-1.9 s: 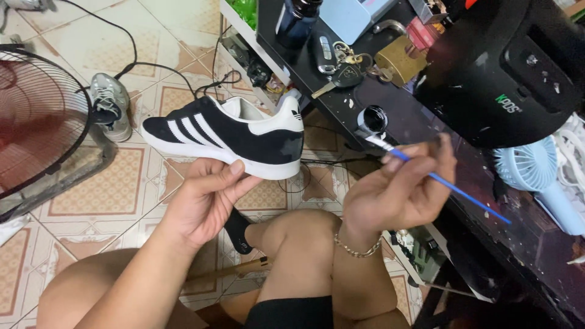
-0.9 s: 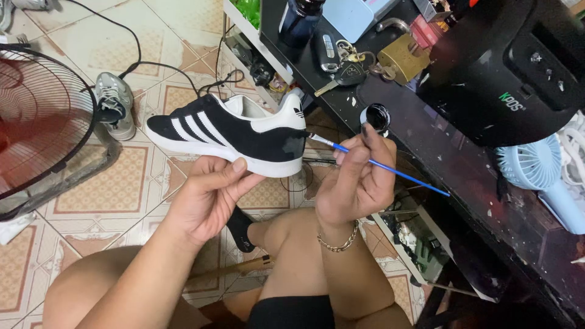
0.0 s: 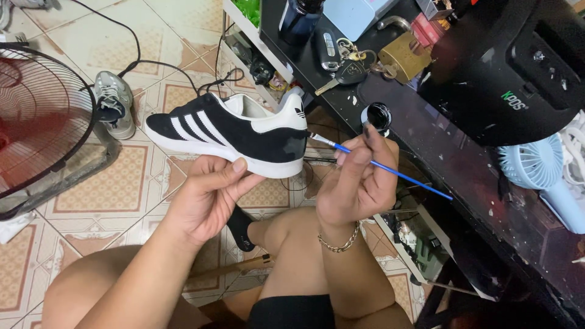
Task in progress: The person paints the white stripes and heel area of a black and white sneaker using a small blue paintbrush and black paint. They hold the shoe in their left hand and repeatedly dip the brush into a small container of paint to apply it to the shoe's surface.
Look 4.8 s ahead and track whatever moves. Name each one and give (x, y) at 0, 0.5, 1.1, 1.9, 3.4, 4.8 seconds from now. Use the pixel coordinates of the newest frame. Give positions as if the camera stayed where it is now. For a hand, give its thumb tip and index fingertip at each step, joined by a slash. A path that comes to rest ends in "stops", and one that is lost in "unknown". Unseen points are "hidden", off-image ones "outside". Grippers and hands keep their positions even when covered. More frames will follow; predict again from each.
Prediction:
small blue paintbrush: (378, 164) (381, 170) (382, 167) (450, 149) (381, 174) (458, 162)
left hand: (239, 161)/(253, 146) (239, 161)/(255, 148) (238, 162)/(251, 147) (242, 161)/(255, 145) (236, 164)/(251, 161) (246, 168)/(255, 146)
right hand: (363, 149)/(370, 126) (362, 155)/(370, 131) (368, 151)/(377, 128) (431, 124)/(439, 107) (361, 158)/(367, 136) (448, 142)/(459, 122)

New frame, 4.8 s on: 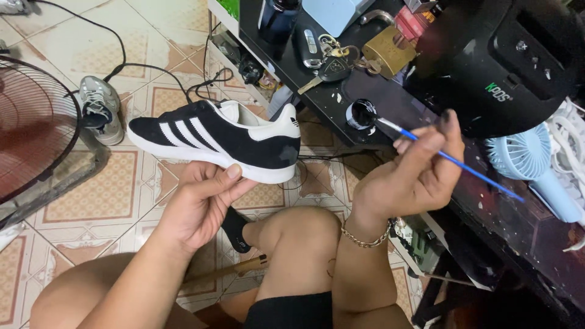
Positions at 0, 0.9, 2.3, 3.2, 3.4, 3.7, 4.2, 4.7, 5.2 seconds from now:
black sneaker with white stripes: (222, 141) (222, 140) (190, 213) (187, 260) (199, 239) (204, 190) (186, 151) (180, 157) (184, 156)
small blue paintbrush: (443, 154) (371, 170) (468, 202) (398, 115) (395, 115) (409, 119) (456, 159) (331, 187) (309, 179)
left hand: (234, 169)/(243, 147) (231, 166)/(245, 152) (206, 246)/(202, 200) (194, 294)/(208, 260) (205, 268)/(225, 245) (213, 211)/(229, 187) (197, 174)/(212, 156) (194, 180)/(203, 154) (196, 179)/(204, 151)
right hand: (432, 135)/(442, 115) (348, 154)/(353, 133) (466, 184)/(474, 161) (374, 106)/(384, 89) (370, 107)/(379, 87) (383, 106)/(392, 83) (436, 132)/(450, 111) (317, 176)/(326, 149) (292, 168)/(296, 146)

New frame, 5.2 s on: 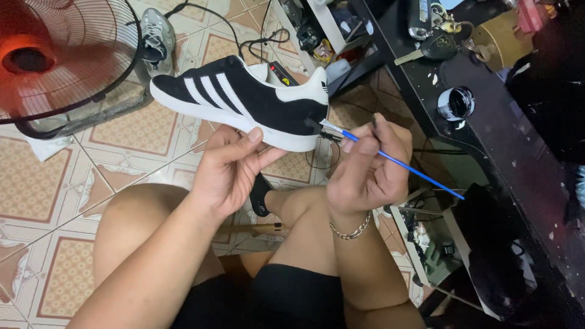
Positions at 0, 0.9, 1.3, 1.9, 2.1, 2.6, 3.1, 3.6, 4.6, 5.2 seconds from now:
black sneaker with white stripes: (245, 104) (248, 105) (244, 108) (248, 107) (248, 108) (254, 104) (255, 104) (255, 103) (256, 102) (259, 109)
small blue paintbrush: (386, 156) (391, 158) (524, 186) (537, 134) (544, 145) (412, 160) (399, 158) (395, 155) (395, 155) (552, 155)
left hand: (256, 132)/(263, 105) (257, 133)/(268, 107) (257, 136)/(270, 113) (256, 136)/(265, 124) (257, 135)/(270, 121) (260, 130)/(275, 115) (261, 130)/(276, 114) (261, 130)/(280, 124) (261, 130)/(275, 124) (263, 130)/(282, 120)
right hand: (369, 141)/(380, 118) (370, 139)/(379, 118) (518, 159)/(555, 138) (516, 102)/(537, 84) (535, 115)/(554, 97) (398, 144)/(409, 121) (377, 139)/(388, 114) (375, 138)/(382, 117) (372, 137)/(382, 115) (542, 126)/(567, 107)

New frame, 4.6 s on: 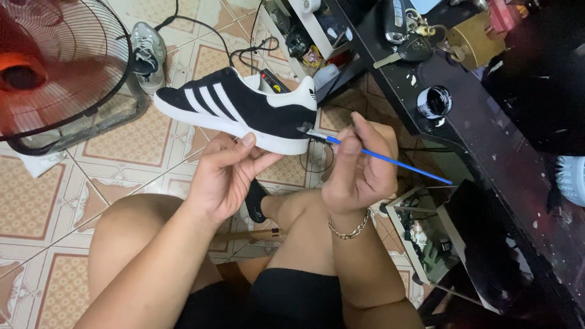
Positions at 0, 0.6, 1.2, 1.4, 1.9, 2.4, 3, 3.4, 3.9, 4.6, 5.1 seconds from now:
black sneaker with white stripes: (241, 110) (244, 116) (254, 119) (254, 119) (252, 119) (253, 116) (252, 116) (253, 116) (250, 116) (256, 134) (252, 130)
small blue paintbrush: (377, 155) (527, 149) (517, 134) (514, 135) (402, 176) (367, 167) (370, 166) (373, 167) (434, 181) (519, 137) (536, 171)
left hand: (248, 137)/(262, 130) (250, 137)/(269, 126) (244, 133)/(270, 128) (244, 134)/(270, 127) (241, 133)/(270, 125) (241, 131)/(271, 125) (242, 132)/(269, 123) (240, 131)/(268, 123) (240, 131)/(269, 122) (230, 129)/(245, 134) (225, 121)/(244, 127)
right hand: (354, 139)/(362, 117) (516, 121)/(539, 101) (488, 100)/(505, 81) (489, 102)/(504, 85) (393, 162)/(406, 137) (347, 150)/(354, 129) (345, 149)/(356, 125) (358, 149)/(367, 128) (412, 157)/(431, 129) (503, 107)/(514, 88) (526, 137)/(552, 119)

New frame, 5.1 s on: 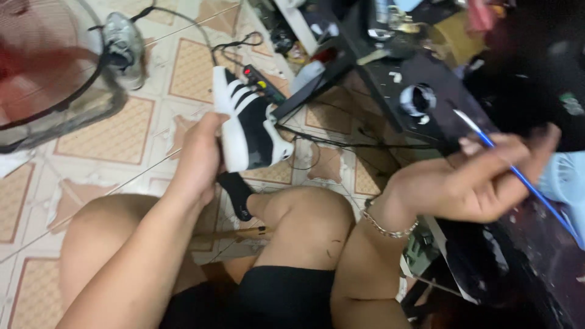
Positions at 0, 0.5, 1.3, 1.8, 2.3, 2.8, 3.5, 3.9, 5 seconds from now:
black sneaker with white stripes: (247, 126) (251, 135) (245, 137) (246, 139) (248, 139) (247, 139) (248, 138) (249, 140) (255, 146)
small blue paintbrush: (517, 174) (350, 156) (313, 147) (311, 152) (309, 154) (305, 160) (303, 176) (301, 179) (504, 117)
left hand: (220, 116)/(239, 124) (222, 112)/(240, 125) (220, 107)/(237, 126) (222, 108)/(239, 125) (225, 110)/(240, 127) (224, 110)/(240, 128) (225, 110)/(236, 131) (227, 110)/(241, 129) (241, 117)/(248, 132)
right hand: (509, 141)/(532, 126) (335, 145)/(340, 122) (289, 137)/(290, 122) (283, 143)/(287, 124) (279, 145)/(282, 129) (272, 152)/(275, 135) (268, 164)/(271, 151) (266, 165)/(268, 154) (491, 97)/(513, 80)

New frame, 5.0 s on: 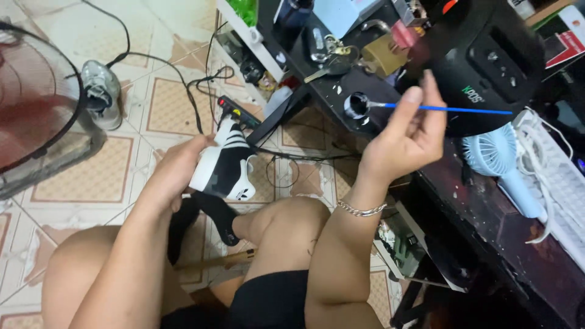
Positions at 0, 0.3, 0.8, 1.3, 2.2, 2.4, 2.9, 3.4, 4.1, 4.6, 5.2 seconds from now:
small blue paintbrush: (434, 108) (435, 105) (456, 136) (295, 159) (270, 166) (268, 169) (275, 170) (267, 171) (334, 160) (430, 125) (441, 130)
left hand: (205, 139)/(216, 152) (206, 143)/(219, 155) (205, 142)/(216, 157) (195, 139)/(208, 154) (190, 137)/(206, 151) (190, 136)/(206, 150) (192, 137)/(205, 156) (193, 138)/(207, 154) (199, 142)/(212, 157) (204, 148)/(215, 164) (203, 146)/(218, 160)
right hand: (419, 92)/(434, 75) (412, 87)/(422, 73) (447, 115)/(460, 99) (277, 152)/(279, 135) (240, 163)/(242, 148) (240, 164)/(241, 149) (243, 163)/(246, 147) (234, 165)/(237, 150) (340, 154)/(330, 130) (408, 105)/(423, 91) (417, 104)/(430, 91)

